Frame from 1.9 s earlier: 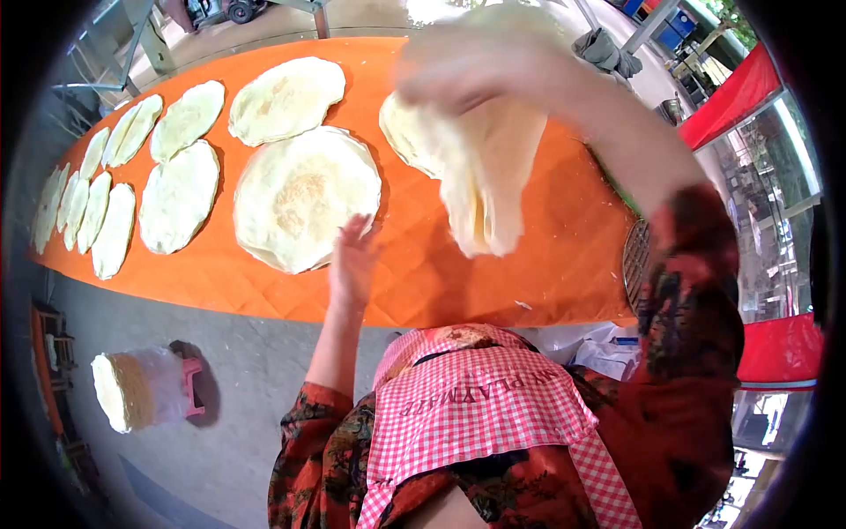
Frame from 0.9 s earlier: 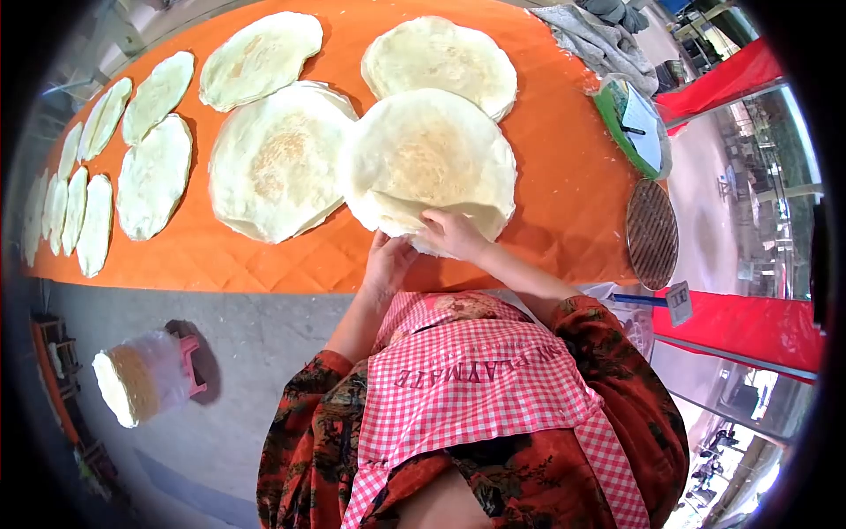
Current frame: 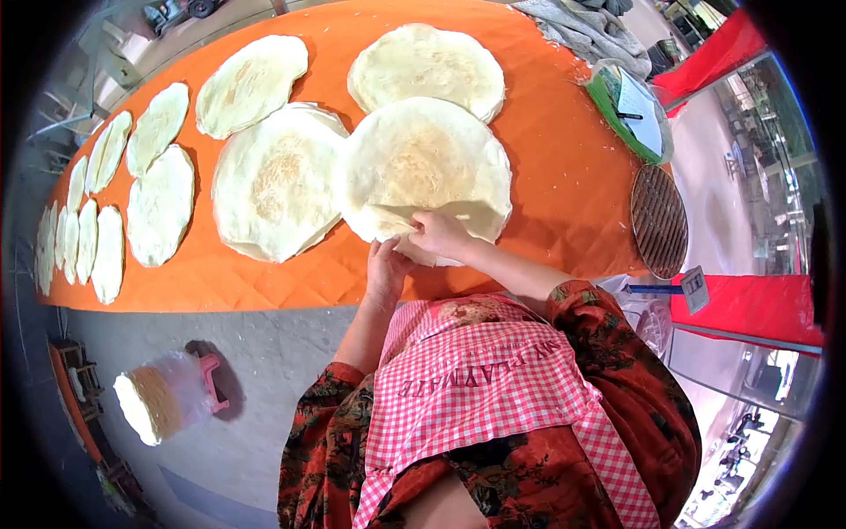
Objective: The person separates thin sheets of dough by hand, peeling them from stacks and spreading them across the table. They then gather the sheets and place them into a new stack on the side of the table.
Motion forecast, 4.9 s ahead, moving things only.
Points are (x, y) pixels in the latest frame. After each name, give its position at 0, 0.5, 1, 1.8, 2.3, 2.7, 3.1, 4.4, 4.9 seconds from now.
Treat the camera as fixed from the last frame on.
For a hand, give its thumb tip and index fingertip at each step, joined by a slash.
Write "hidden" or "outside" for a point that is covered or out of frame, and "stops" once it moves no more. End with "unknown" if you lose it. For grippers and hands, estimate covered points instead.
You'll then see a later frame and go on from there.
stack of thin dough sheets: (424, 176) (424, 189) (425, 177) (426, 177) (423, 187) (430, 169) (502, 137) (412, 192) (393, 214)
thin round dough sheet: hidden (516, 128) (599, 139) stops
thin round dough sheet: hidden hidden hidden hidden (529, 66) (558, 73) stops
left hand: (396, 238)/(394, 227) (395, 249)/(390, 237) (406, 245)/(398, 220) (407, 240)/(394, 225) (400, 244)/(390, 234) (411, 222)/(409, 212) (362, 241)/(376, 236) (354, 236)/(367, 230) (354, 233)/(356, 231)
right hand: (411, 234)/(419, 229) (542, 126)/(540, 120) (428, 237)/(429, 214) (425, 224)/(418, 219) (593, 53)/(596, 49) (428, 237)/(420, 211) (582, 124)/(568, 103) (368, 240)/(372, 225) (435, 158)/(436, 163)

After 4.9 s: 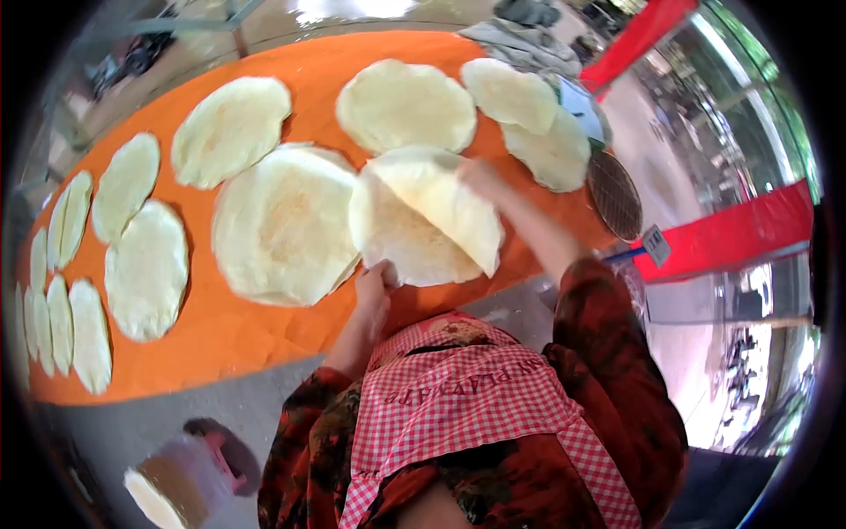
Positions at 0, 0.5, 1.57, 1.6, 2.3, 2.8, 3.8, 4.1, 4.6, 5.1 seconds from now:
stack of thin dough sheets: (407, 238) (389, 239) (500, 107) (503, 113) (496, 131) stops
stack of thin dough sheets: (406, 107) (406, 107) (406, 107) (406, 107) (406, 107) (391, 97) (397, 48) (318, 71) (222, 261) (219, 263)
thin round dough sheet: (449, 205) (547, 155) (542, 190) stops
left hand: (384, 260)/(384, 259) (345, 271)/(344, 263) (397, 239)/(395, 237) (398, 242)/(397, 239) (405, 248)/(405, 242) (400, 249)/(399, 244) (381, 243)/(378, 237) (172, 237)/(180, 215) (221, 301)/(232, 283) (217, 305)/(227, 290)
right hand: (453, 178)/(453, 183) (610, 161)/(613, 161) (555, 139)/(552, 146) (540, 150)/(537, 156) (441, 142)/(446, 146) (386, 147)/(392, 149) (391, 17)/(381, 9) outside (225, 310)/(205, 281) (249, 317)/(236, 295)

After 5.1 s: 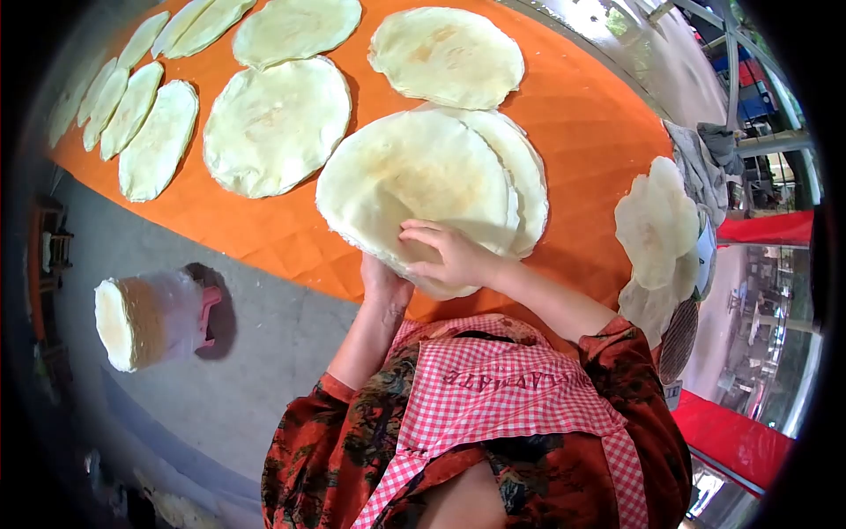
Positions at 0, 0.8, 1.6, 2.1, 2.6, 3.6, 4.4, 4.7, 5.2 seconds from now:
stack of thin dough sheets: (416, 196) (415, 200) (429, 218) (445, 203) (423, 202) (439, 208) (417, 194) (422, 191) (425, 208)
thin round dough sheet: hidden hidden (455, 113) (656, 156) stops
thin round dough sheet: hidden hidden hidden hidden hidden (608, 149) (619, 195) stops
left hand: (373, 228)/(389, 217) (385, 253)/(382, 233) (377, 258)/(370, 243) (382, 268)/(383, 239) (395, 265)/(393, 239) (365, 252)/(371, 233) (383, 242)/(380, 220) (392, 236)/(386, 214) (368, 262)/(357, 243)
right hand: (413, 270)/(406, 236) (420, 245)/(413, 242) (567, 135)/(565, 137) (607, 187)/(603, 185) (404, 259)/(402, 246) (675, 203)/(673, 200) (411, 230)/(414, 232) (417, 232)/(413, 222) (598, 78)/(593, 73)

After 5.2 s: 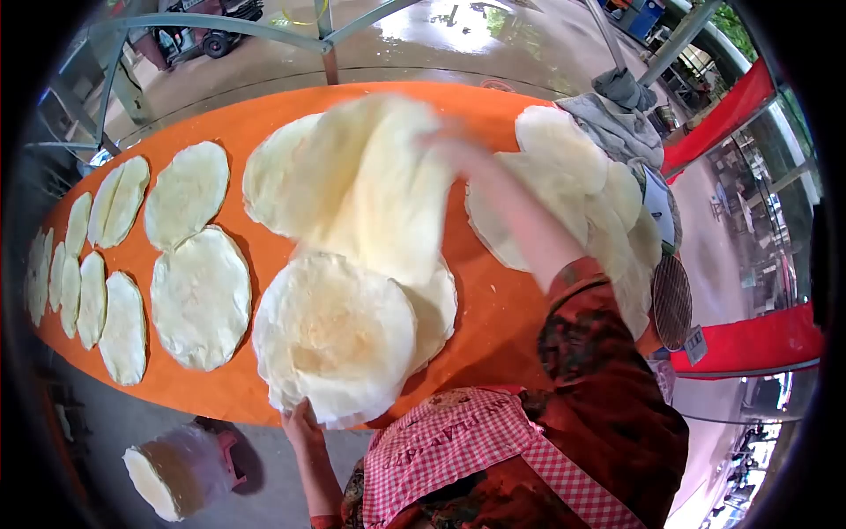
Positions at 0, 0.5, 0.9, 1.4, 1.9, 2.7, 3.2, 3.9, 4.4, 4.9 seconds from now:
stack of thin dough sheets: (334, 339) (333, 335) (327, 327) (335, 349) (324, 348) (367, 359) (471, 278) (483, 270) stops
stack of thin dough sheets: (430, 307) (430, 307) (430, 307) (430, 307) (430, 307) (430, 307) (430, 307) (365, 320) (150, 302) (197, 353)
thin round dough sheet: (377, 185) (465, 141) stops
thin round dough sheet: hidden hidden hidden (333, 294) (584, 297) (582, 327) (582, 327) (582, 327) hidden hidden
left hand: (305, 402)/(293, 388) (304, 393)/(295, 380) (302, 391)/(305, 375) (298, 400)/(294, 405) (276, 395)/(275, 378) (347, 396)/(352, 372) (336, 360)/(330, 352) (301, 360)/(307, 358) (179, 350)/(203, 336) (206, 367)/(228, 358)
right hand: (416, 143)/(414, 136) (402, 296)/(395, 289) (326, 380)/(323, 365) (356, 295)/(367, 297) (624, 333)/(623, 324) (467, 401)/(473, 366) (547, 260)/(545, 256) (414, 343)/(410, 339) (205, 349)/(201, 331) (223, 395)/(224, 371)

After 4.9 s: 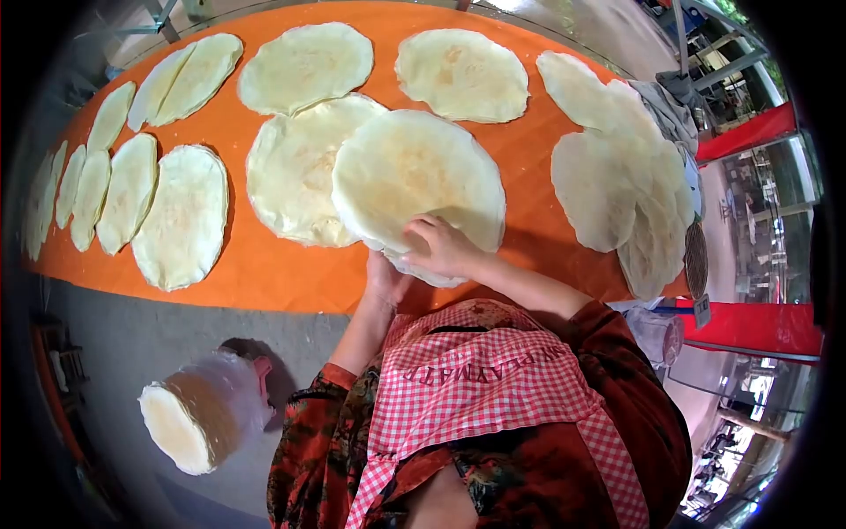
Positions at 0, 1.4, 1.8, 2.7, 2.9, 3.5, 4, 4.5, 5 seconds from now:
stack of thin dough sheets: (418, 192) (444, 191) (503, 143) (576, 236) (608, 187) (554, 93) (546, 96) stops
stack of thin dough sheets: (461, 75) (461, 75) (461, 75) (461, 75) (461, 75) (461, 75) (461, 67) (447, 3) (302, 180)
left hand: (374, 230)/(401, 222) (381, 232)/(407, 218) (370, 240)/(393, 228) (456, 227)/(457, 218) (456, 226)/(454, 217) (454, 223)/(452, 212) (453, 224)/(451, 213) (412, 199)/(414, 197) (234, 209)/(274, 192)
right hand: (410, 258)/(411, 230) (453, 264)/(450, 230) (561, 150)/(557, 138) (617, 268)/(616, 260) (649, 190)/(646, 184) (595, 143)/(594, 145) (491, 96)/(486, 103) outside (290, 245)/(296, 220)

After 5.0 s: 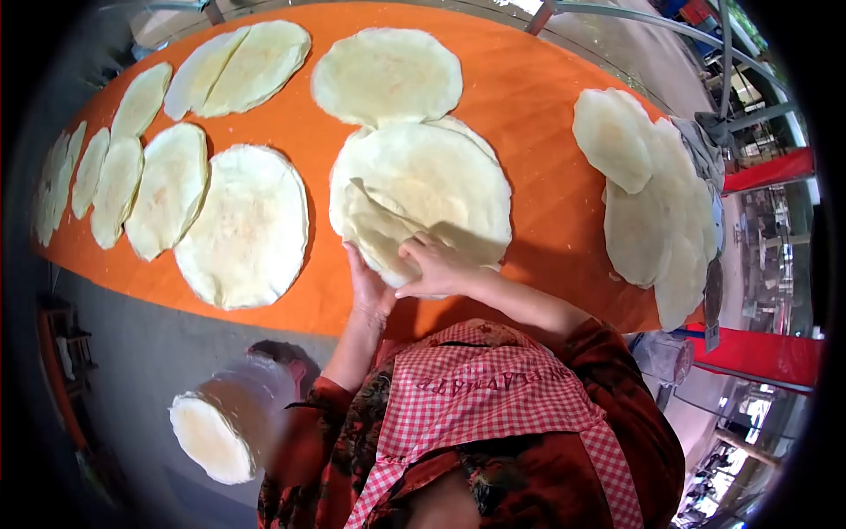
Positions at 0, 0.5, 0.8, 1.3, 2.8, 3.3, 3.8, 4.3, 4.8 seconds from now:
stack of thin dough sheets: (412, 212) (412, 224) (419, 221) (429, 239) (441, 193) (416, 206) (414, 251) (427, 245) (444, 253)
thin round dough sheet: hidden hidden hidden (417, 185) (558, 78) stops
thin round dough sheet: hidden hidden hidden hidden hidden hidden (430, 204) (630, 252) (642, 271)
left hand: (344, 240)/(382, 222) (356, 247)/(393, 230) (395, 259)/(397, 239) (387, 271)/(380, 258) (366, 265)/(374, 251) (387, 261)/(385, 242) (374, 265)/(372, 253) (342, 267)/(350, 255) (368, 282)/(362, 258)
right hand: (408, 284)/(412, 257) (411, 270)/(415, 253) (424, 261)/(420, 257) (464, 181)/(451, 178) (566, 122)/(569, 125) (409, 255)/(406, 242) (442, 213)/(441, 220) (662, 285)/(656, 285) (678, 296)/(686, 296)

